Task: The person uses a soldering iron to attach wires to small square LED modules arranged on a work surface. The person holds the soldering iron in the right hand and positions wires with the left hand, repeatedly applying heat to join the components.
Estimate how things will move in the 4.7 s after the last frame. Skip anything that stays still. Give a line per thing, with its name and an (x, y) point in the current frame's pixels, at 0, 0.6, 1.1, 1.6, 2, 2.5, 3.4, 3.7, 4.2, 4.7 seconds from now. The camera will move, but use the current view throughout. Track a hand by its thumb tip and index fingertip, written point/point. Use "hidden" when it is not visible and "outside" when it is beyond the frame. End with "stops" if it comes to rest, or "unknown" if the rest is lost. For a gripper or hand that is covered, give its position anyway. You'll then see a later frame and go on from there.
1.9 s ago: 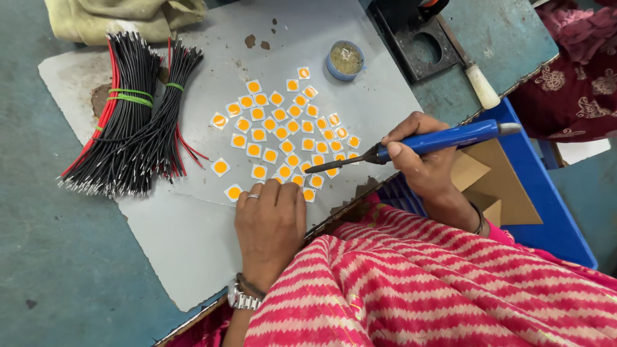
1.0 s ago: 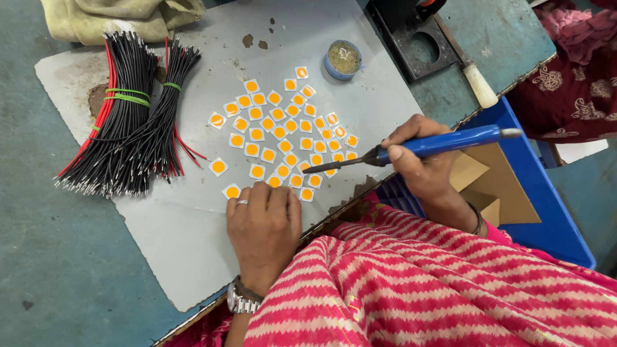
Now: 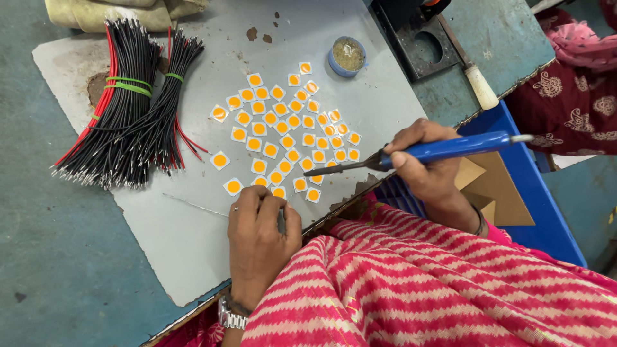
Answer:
blue soldering iron: (416, 154) (394, 166) (386, 167) (411, 142) (431, 117) (414, 117) (419, 108) (428, 126) (382, 151) (395, 160)
thin silver solder wire: (228, 216) (201, 236) (199, 234) (207, 232) (253, 184) (250, 182) (254, 186) (252, 216) (251, 225) (271, 234)
left hand: (287, 207)/(282, 204) (272, 224)/(268, 222) (271, 222)/(266, 217) (271, 208)/(267, 206) (316, 165)/(312, 168) (313, 166)/(309, 168) (313, 162)/(310, 157) (310, 176)/(304, 174) (298, 200)/(294, 200) (311, 195)/(307, 194)
right hand: (395, 152)/(394, 147) (373, 167)/(373, 163) (365, 168)/(365, 163) (393, 139)/(393, 137) (412, 116)/(411, 115) (395, 115)/(395, 116) (399, 108)/(398, 109) (428, 121)/(423, 115) (370, 167)/(381, 148) (382, 173)/(392, 154)

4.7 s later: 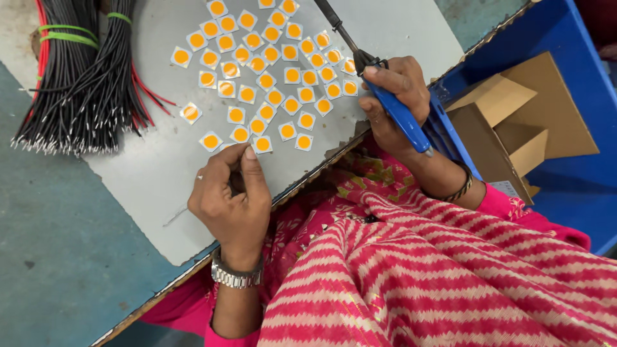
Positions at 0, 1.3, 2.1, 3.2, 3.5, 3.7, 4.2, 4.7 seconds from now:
blue soldering iron: (374, 77) (425, 24) (359, 48) (357, 26) (372, 30) (360, 29) (361, 28) (375, 37)
thin silver solder wire: (190, 205) hidden (168, 93) (179, 83) (187, 85) stops
left hand: (249, 146)/(243, 144) (236, 91)/(230, 87) (239, 106)/(232, 101) (244, 94)/(237, 91) (251, 99)/(243, 98) (251, 100)/(242, 99) (251, 102)/(241, 99) (254, 101)/(247, 98)
right hand: (356, 101)/(369, 68) (422, 11)/(427, 19) (332, 45)/(345, 47) (330, 23)/(342, 23) (345, 26)/(359, 28) (331, 27)/(345, 28) (328, 31)/(342, 25) (350, 36)/(361, 35)

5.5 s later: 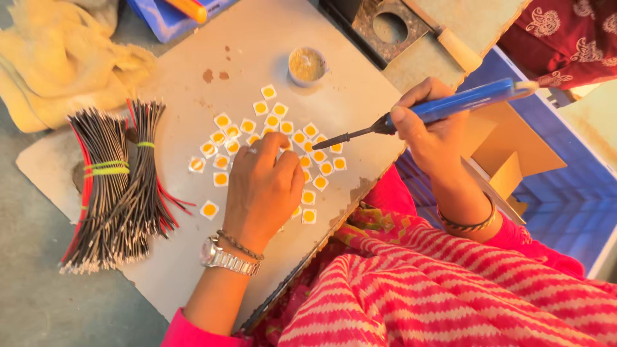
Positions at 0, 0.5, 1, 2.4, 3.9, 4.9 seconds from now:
blue soldering iron: (415, 115) (401, 110) (396, 115) (416, 108) (401, 96) (405, 95)
left hand: (296, 164)/(290, 168) (294, 170)/(292, 174) (293, 171)/(291, 177) (302, 173)/(299, 176) (303, 154)/(298, 153) (298, 146)/(295, 143)
right hand: (395, 107)/(403, 110) (380, 105)/(387, 108) (373, 112)/(380, 114) (393, 105)/(402, 106) (378, 93)/(386, 92) (378, 92)/(388, 93)

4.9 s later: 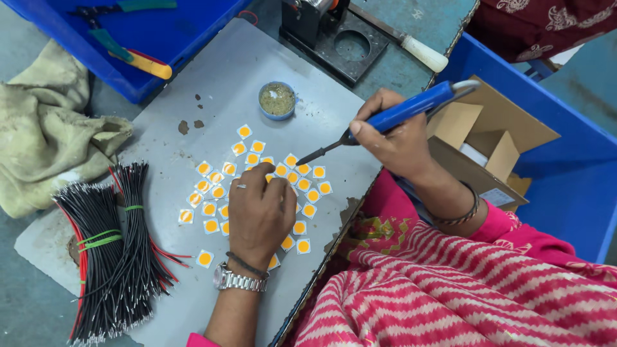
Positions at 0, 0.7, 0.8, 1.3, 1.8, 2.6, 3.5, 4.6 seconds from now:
blue soldering iron: (378, 123) (366, 128) (364, 129) (364, 125) (363, 128) (365, 122) (359, 134) (363, 108)
left hand: (287, 185)/(284, 183) (284, 186)/(280, 183) (284, 186)/(279, 184) (285, 188)/(280, 191) (287, 188)/(282, 191) (272, 175)/(268, 177) (262, 169)/(258, 167) (284, 171)/(282, 170)
right hand: (353, 125)/(362, 124) (340, 134)/(349, 129) (338, 137)/(345, 132) (336, 132)/(346, 129) (335, 137)/(343, 131) (337, 128)/(347, 126) (332, 146)/(339, 139) (338, 114)/(347, 110)

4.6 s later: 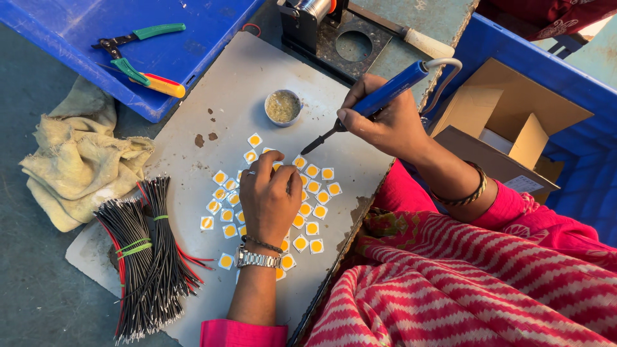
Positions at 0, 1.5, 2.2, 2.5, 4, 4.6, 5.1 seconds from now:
blue soldering iron: (365, 107) (394, 89) (424, 110) (402, 120) (400, 66) (396, 71) (365, 115)
thin silver solder wire: hidden hidden hidden hidden (275, 153) (277, 163) (279, 170)
left hand: (294, 172)/(292, 172) (296, 184)/(291, 181) (306, 179)/(300, 180) (306, 178)/(300, 181) (272, 166)/(269, 165) (260, 179)/(256, 179) (281, 181)/(278, 184)
right hand: (341, 116)/(350, 110) (375, 90)/(382, 91) (421, 101)/(418, 104) (394, 116)/(394, 116) (390, 57)/(392, 62) (391, 60)/(390, 65) (355, 110)/(356, 112)

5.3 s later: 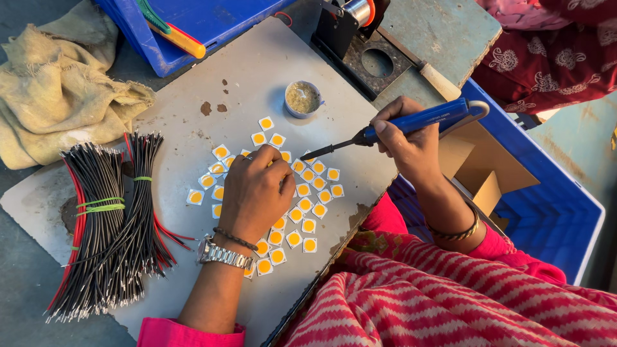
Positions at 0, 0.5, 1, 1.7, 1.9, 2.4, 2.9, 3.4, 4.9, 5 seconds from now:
blue soldering iron: (387, 128) (382, 127) (380, 128) (393, 131) (391, 141) (382, 145) (389, 143) (382, 148) (401, 146) (400, 144)
thin silver solder wire: (293, 163) (288, 167) (288, 167) (290, 171) (291, 173) (293, 176) (294, 178) (294, 180) hidden hidden
left hand: (291, 174)/(287, 178) (288, 175)/(284, 176) (287, 183)/(281, 183) (286, 183)/(282, 183) (287, 184)/(284, 183) (288, 184)/(284, 185) (289, 185)/(285, 186) (290, 185)/(286, 185) (307, 188)/(302, 186) (308, 188)/(302, 186)
right hand: (379, 124)/(379, 126) (375, 121)/(374, 122) (370, 123)/(371, 124) (379, 128)/(381, 126) (378, 139)/(380, 136) (369, 144)/(372, 140) (377, 140)/(379, 138) (369, 147)/(372, 142) (390, 142)/(392, 142) (391, 140)/(392, 141)

